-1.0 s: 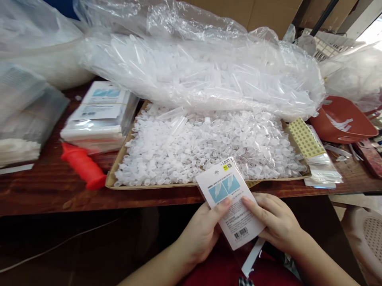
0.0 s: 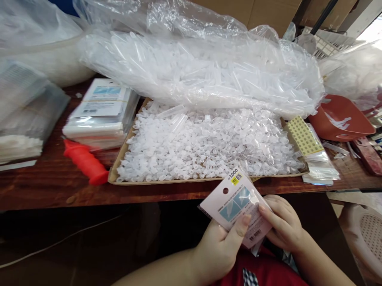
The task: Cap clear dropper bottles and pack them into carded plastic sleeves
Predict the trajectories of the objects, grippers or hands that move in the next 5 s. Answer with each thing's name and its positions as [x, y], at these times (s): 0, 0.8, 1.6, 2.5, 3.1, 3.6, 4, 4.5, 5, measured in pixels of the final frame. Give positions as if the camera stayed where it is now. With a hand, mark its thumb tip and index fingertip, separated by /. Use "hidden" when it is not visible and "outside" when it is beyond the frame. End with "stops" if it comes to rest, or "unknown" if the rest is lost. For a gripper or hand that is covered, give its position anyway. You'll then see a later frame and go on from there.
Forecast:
clear plastic sleeve with printed card: [239, 211] [240, 204] [239, 198] [238, 184] [234, 179] [239, 178] [239, 176] [238, 162] [241, 161]
white adhesive backing strip: [257, 249] [262, 243] [258, 262] [236, 240] [230, 234] [234, 227] [238, 228] [234, 206] hidden
left hand: [249, 213]/[256, 196] [251, 207]/[258, 196] [247, 203]/[241, 181] [234, 195]/[236, 181] [227, 194]/[234, 182] [233, 202]/[239, 191] [235, 199]/[239, 189] [238, 197]/[242, 172] [241, 197]/[241, 171]
right hand: [264, 220]/[260, 207] [268, 216]/[261, 203] [253, 233]/[259, 188] [237, 219]/[247, 180] [234, 215]/[240, 171] [238, 215]/[243, 175] [255, 215]/[256, 185] [241, 219]/[231, 217] [238, 215]/[233, 220]

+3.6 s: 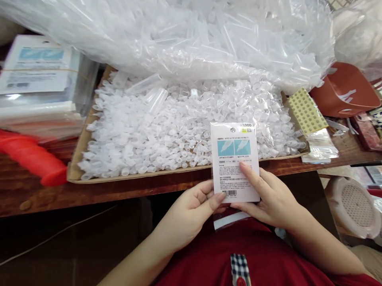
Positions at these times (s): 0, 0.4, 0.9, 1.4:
clear plastic sleeve with printed card: [235, 165] [236, 162] [234, 146] [237, 145]
white adhesive backing strip: [231, 219] [236, 221] [231, 196] hidden
left hand: [229, 192]/[235, 179] [231, 189]/[236, 177] [235, 188]/[239, 158] [239, 186]/[237, 156]
right hand: [235, 204]/[240, 162] [254, 204]/[256, 172] [239, 211]/[227, 208] [236, 206]/[230, 210]

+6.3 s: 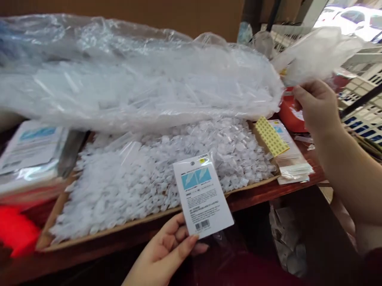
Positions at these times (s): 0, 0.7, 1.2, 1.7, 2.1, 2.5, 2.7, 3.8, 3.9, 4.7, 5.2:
clear plastic sleeve with printed card: hidden [196, 205] [199, 208] [198, 206] [198, 203] [198, 205] [198, 204] [202, 202] [201, 202] [200, 202] [208, 206]
right hand: [292, 92]/[285, 95] [200, 252]/[184, 223] [198, 255]/[188, 230] [199, 262]/[194, 233] outside outside/[193, 285] [189, 259]/[189, 263] [187, 241]/[193, 251] [188, 241]/[194, 253] [191, 255]/[197, 247] [229, 253]/[229, 250]

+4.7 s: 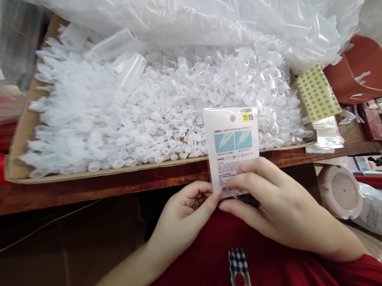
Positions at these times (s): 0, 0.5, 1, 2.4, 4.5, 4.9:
clear plastic sleeve with printed card: [233, 152] [237, 158] [232, 155] [261, 198] [283, 232] [262, 186]
left hand: [222, 195]/[223, 195] [229, 191]/[226, 189] [234, 190]/[240, 180] [260, 184]/[259, 183] unknown
right hand: [233, 201]/[235, 195] [260, 204]/[263, 202] [259, 199]/[258, 198] [265, 205]/[267, 208] [305, 213]/[293, 217] [323, 216]/[316, 224]

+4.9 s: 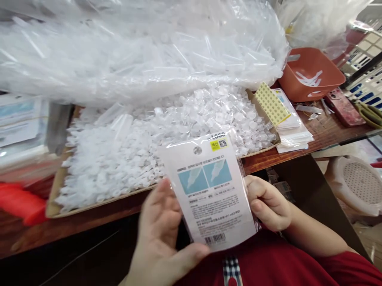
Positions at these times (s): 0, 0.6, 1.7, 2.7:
left hand: [215, 238]/[190, 187] [213, 232]/[208, 205] [209, 222]/[212, 189] [211, 221]/[212, 192]
right hand: [254, 209]/[253, 216] [240, 217]/[236, 222] [229, 196]/[232, 207] [235, 202]/[238, 213]

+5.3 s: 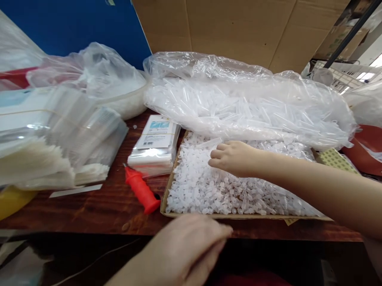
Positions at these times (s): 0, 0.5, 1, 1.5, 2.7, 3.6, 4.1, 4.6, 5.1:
clear dropper bottle: hidden hidden [272, 188] [288, 185] [277, 265] [279, 258] [290, 268] [293, 273] [262, 256]
clear dropper bottle: hidden hidden hidden [228, 95] [263, 257] [267, 251] [275, 261] [276, 263] [251, 250]
small white nozzle tip: hidden hidden hidden hidden hidden [275, 229] [288, 242] [285, 248] [253, 224]
left hand: [224, 245]/[235, 237] [209, 90]/[213, 92] unknown
right hand: [221, 163]/[215, 166] [234, 195]/[213, 185] [274, 192]/[275, 168] [293, 187]/[295, 165] [268, 197]/[260, 197] [278, 231]/[273, 228] [287, 240]/[289, 242] [285, 248]/[288, 252] [257, 201]/[247, 204]

